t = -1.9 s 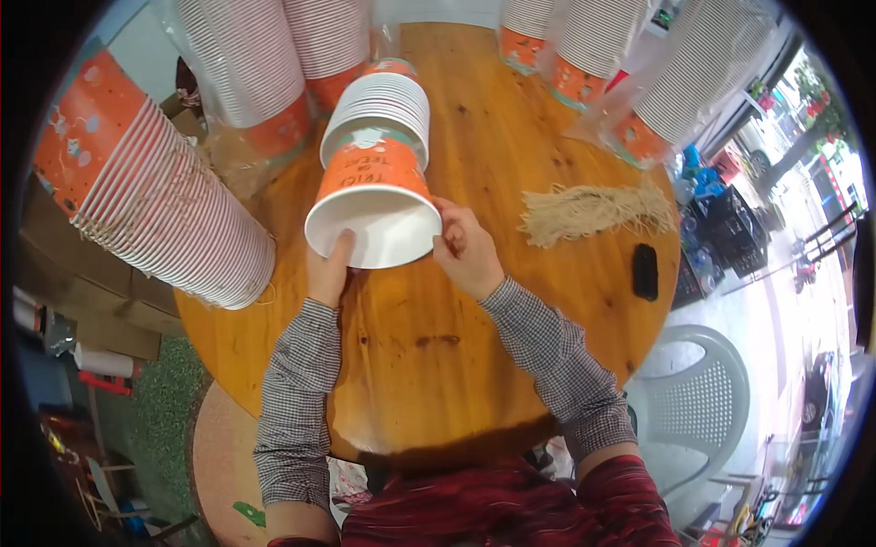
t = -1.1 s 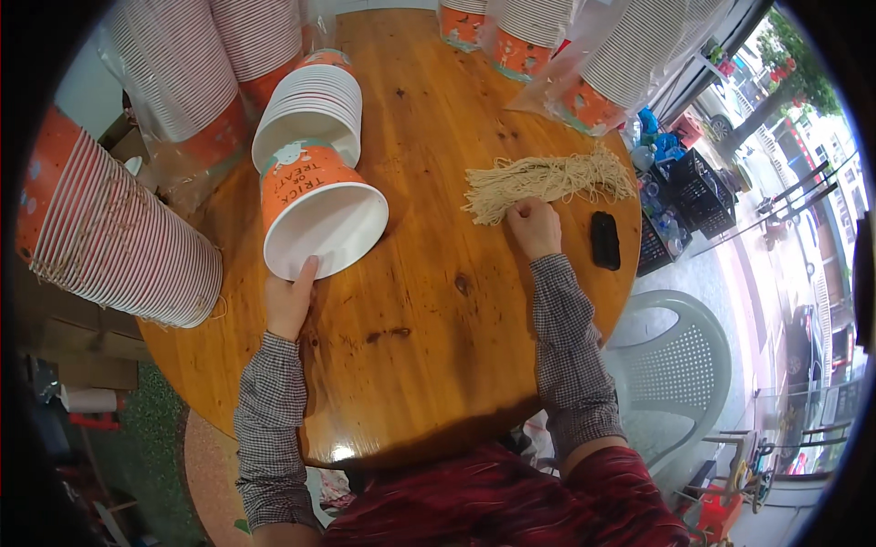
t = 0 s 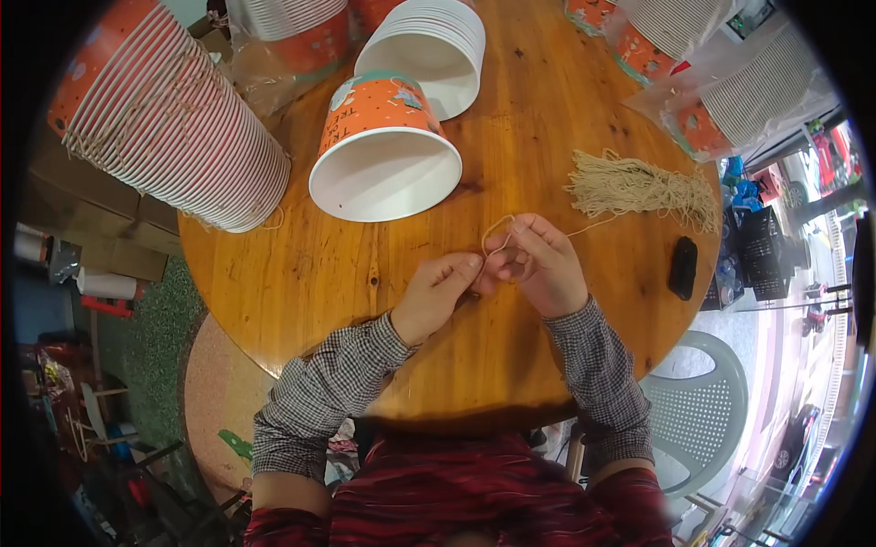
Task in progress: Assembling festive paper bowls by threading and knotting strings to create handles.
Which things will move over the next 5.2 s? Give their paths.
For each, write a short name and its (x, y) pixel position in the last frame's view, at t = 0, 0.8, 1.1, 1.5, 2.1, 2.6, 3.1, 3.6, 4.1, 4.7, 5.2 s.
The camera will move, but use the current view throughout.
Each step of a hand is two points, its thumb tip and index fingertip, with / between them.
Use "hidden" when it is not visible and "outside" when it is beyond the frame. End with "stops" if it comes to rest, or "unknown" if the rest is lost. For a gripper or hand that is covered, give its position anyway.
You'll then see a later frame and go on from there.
orange trick-or-treat paper bowl: (383, 148) (383, 148) (383, 148) (383, 148) (383, 148) (411, 154) (407, 170) (464, 178) (455, 180) (451, 180) (426, 182)
piece of tan twine: (504, 226) (513, 245) (500, 249) (493, 248) (497, 249) (528, 218) (516, 250) (528, 242) (527, 245) (535, 243) (542, 242)
left hand: (477, 258)/(497, 261) (445, 240)/(452, 255) (466, 252)/(466, 268) (462, 260)/(457, 260) (456, 239)/(441, 211) (455, 240)/(429, 198) (459, 243)/(448, 215) (474, 257)/(481, 225) (477, 265)/(476, 252) (476, 261)/(474, 225) (461, 250)/(460, 241)
right hand: (522, 223)/(508, 228) (485, 256)/(484, 257) (479, 267)/(477, 266) (480, 267)/(478, 266) (488, 249)/(487, 252) (536, 214)/(534, 205) (472, 272)/(467, 265) (503, 253)/(506, 244) (500, 258)/(507, 252) (501, 252)/(504, 243) (486, 265)/(491, 238)

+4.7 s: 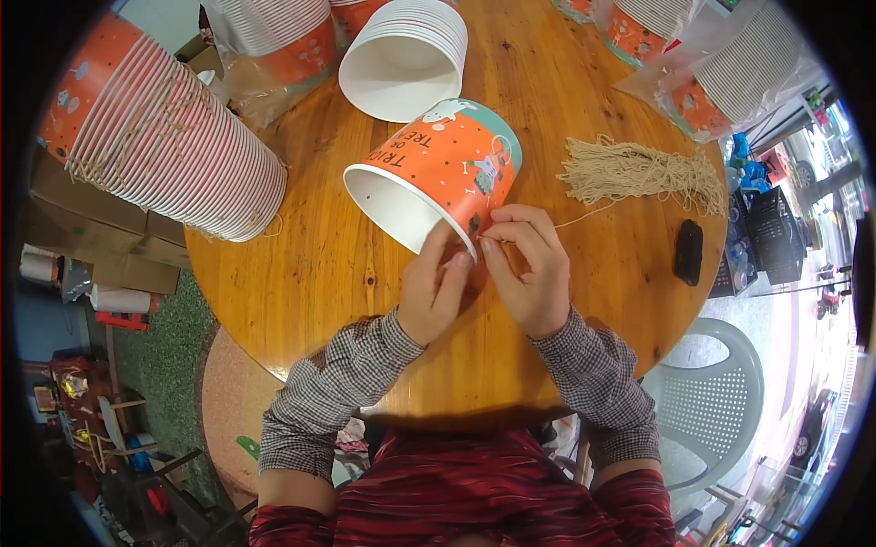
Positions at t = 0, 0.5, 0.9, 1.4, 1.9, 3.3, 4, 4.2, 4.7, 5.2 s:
orange trick-or-treat paper bowl: (435, 175) (410, 179) (383, 173) (391, 156) (408, 161) (407, 161) (394, 162) (385, 161) (402, 161) (412, 166)
piece of tan twine: (527, 234) (534, 232) (527, 234) (517, 220) (506, 215) (503, 225) (501, 221) (500, 223) stops
left hand: (468, 255)/(465, 219) (454, 245)/(452, 235) (468, 239)/(469, 229) (477, 210)/(482, 199) (483, 217)/(486, 213) (488, 223)/(494, 228) (488, 223)/(485, 217) (484, 221)/(485, 215) (483, 224)/(491, 226) (485, 232)/(493, 222)
right hand: (493, 244)/(495, 235) (478, 258)/(480, 231) (485, 251)/(474, 226) (510, 225)/(508, 212) (512, 219)/(513, 208) (507, 223)/(504, 220) (500, 229)/(504, 225) stops

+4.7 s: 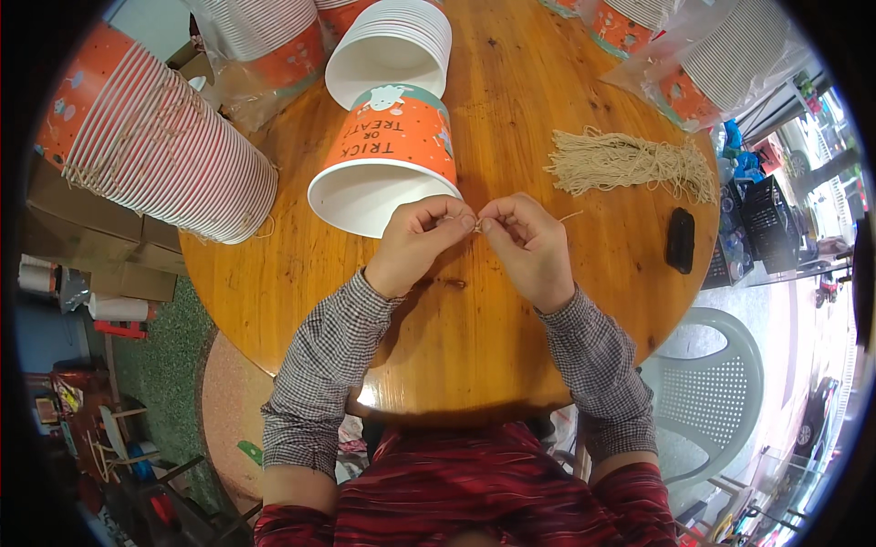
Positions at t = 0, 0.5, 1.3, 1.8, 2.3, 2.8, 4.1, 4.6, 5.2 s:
orange trick-or-treat paper bowl: (385, 157) (393, 162) (380, 164) (379, 163) (390, 167) (389, 165) (412, 251) (349, 166) (396, 202)
piece of tan twine: (482, 226) (484, 221) (482, 222) (495, 217) (491, 214) (467, 233) (474, 294) (486, 192) (520, 181)
left hand: (468, 217)/(476, 218) (470, 224)/(478, 214) (464, 222)/(472, 212) (453, 210)/(457, 206) (465, 243)/(475, 232) (455, 218)/(471, 224) (310, 240)/(305, 233) (421, 150)/(408, 148) (440, 128)/(426, 92)
right hand: (486, 225)/(487, 218) (485, 225)/(485, 216) (493, 217)/(488, 221) (506, 221)/(511, 227) (508, 218)/(514, 224) (470, 252)/(472, 253) (567, 260)/(543, 259) (512, 194)/(488, 201) (570, 184)/(542, 175)

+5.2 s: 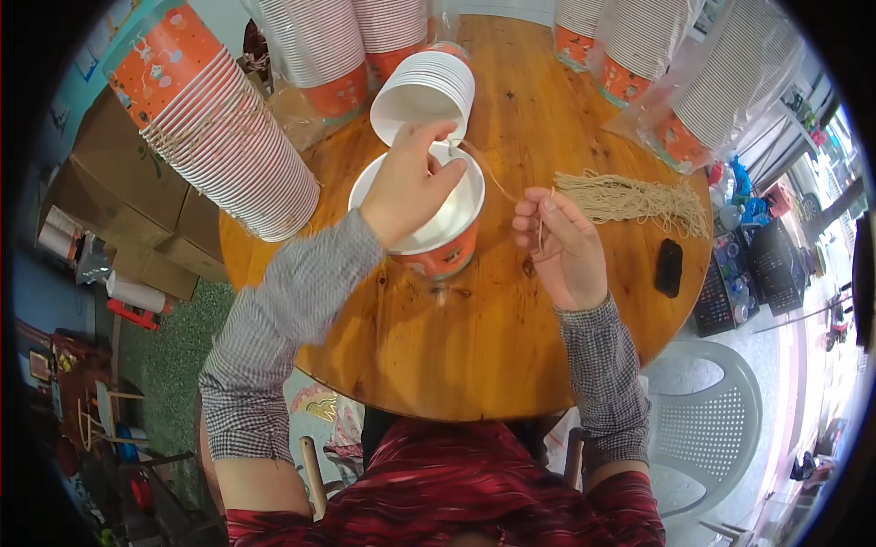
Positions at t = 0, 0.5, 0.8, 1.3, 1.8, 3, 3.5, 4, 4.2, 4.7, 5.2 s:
orange trick-or-treat paper bowl: (422, 212) (425, 202) (425, 202) (425, 202) (425, 202) (415, 222) (421, 226) (437, 232) (451, 234) (452, 241) (463, 242)
piece of tan twine: (515, 200) (493, 254) (472, 276) (477, 285) (473, 277) (447, 271) (450, 296) (470, 298) (517, 274) (500, 302) (536, 248)
left hand: (459, 157)/(451, 130) (491, 314)/(493, 311) (458, 356)/(451, 353) (443, 345)/(440, 343) (452, 316)/(444, 321) (417, 274)/(412, 266) (432, 288)/(431, 280) (442, 298)/(456, 290) (442, 306)/(450, 296) (449, 311)/(447, 305) (451, 314)/(450, 304)
right hand: (553, 203)/(532, 196) (501, 286)/(488, 267) (520, 310)/(517, 297) (463, 338)/(464, 330) (461, 325)/(464, 319) (455, 282)/(459, 274) (462, 285)/(466, 278) (480, 301)/(489, 294) (535, 245)/(545, 232) (482, 216)/(482, 213) (470, 164)/(477, 175)

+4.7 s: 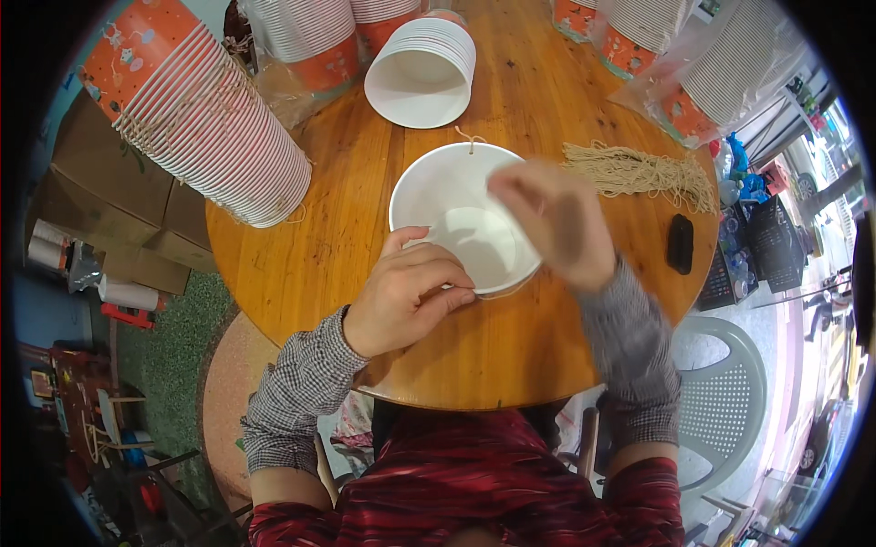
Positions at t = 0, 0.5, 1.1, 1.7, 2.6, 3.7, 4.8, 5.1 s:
orange trick-or-treat paper bowl: (468, 217) (477, 217) (473, 217) (477, 218) (503, 197) (474, 191) (481, 204) (482, 201)
piece of tan twine: (523, 284) (556, 224) (469, 260) (477, 270) (483, 228) (497, 261) (491, 197) (494, 204)
left hand: (467, 296)/(464, 289) (469, 298)/(468, 288) (455, 250)/(458, 247) (479, 295)/(474, 268) (480, 241)/(483, 217) (482, 212)/(486, 209) (471, 219)/(483, 229) (470, 214)/(482, 224)
right hand: (502, 189)/(501, 185) (479, 133)/(486, 144) (481, 246)/(478, 230) (489, 244)/(487, 232) (499, 233)/(490, 224) (526, 278)/(528, 268) (512, 241)/(520, 219) (488, 249)/(492, 231)

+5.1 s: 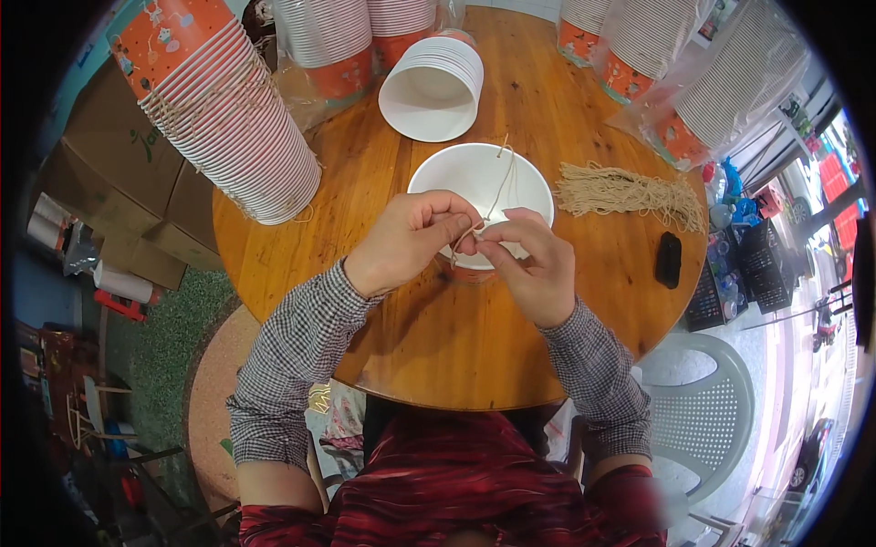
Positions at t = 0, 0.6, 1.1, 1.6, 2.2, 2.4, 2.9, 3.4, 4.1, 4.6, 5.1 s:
orange trick-or-treat paper bowl: (479, 209) (480, 211) (473, 209) (476, 221) (481, 218) (471, 220) (476, 222) (475, 228) (476, 227) (460, 229) (457, 229)
piece of tan twine: (490, 212) (492, 217) (470, 216) (470, 227) (468, 234) (464, 236) (467, 241) (465, 245) (476, 231) (466, 238) (453, 250)
left hand: (469, 220)/(479, 230) (472, 221)/(474, 216) (466, 221)/(472, 208) (452, 235)/(458, 220) (447, 233)/(450, 221) (442, 234)/(444, 222) (448, 254)/(452, 243) (449, 252)/(462, 255) (453, 262)/(465, 255) (437, 264)/(437, 261) (435, 281)/(437, 280)
right hand: (483, 252)/(488, 236) (499, 236)/(505, 229) (480, 218)/(476, 210) (479, 230)/(467, 233) (462, 246)/(466, 243) (466, 255)/(467, 244) (473, 248)/(473, 237) (477, 248)/(473, 234) (485, 257)/(486, 245) (477, 246)/(476, 234) (457, 238)/(469, 233)

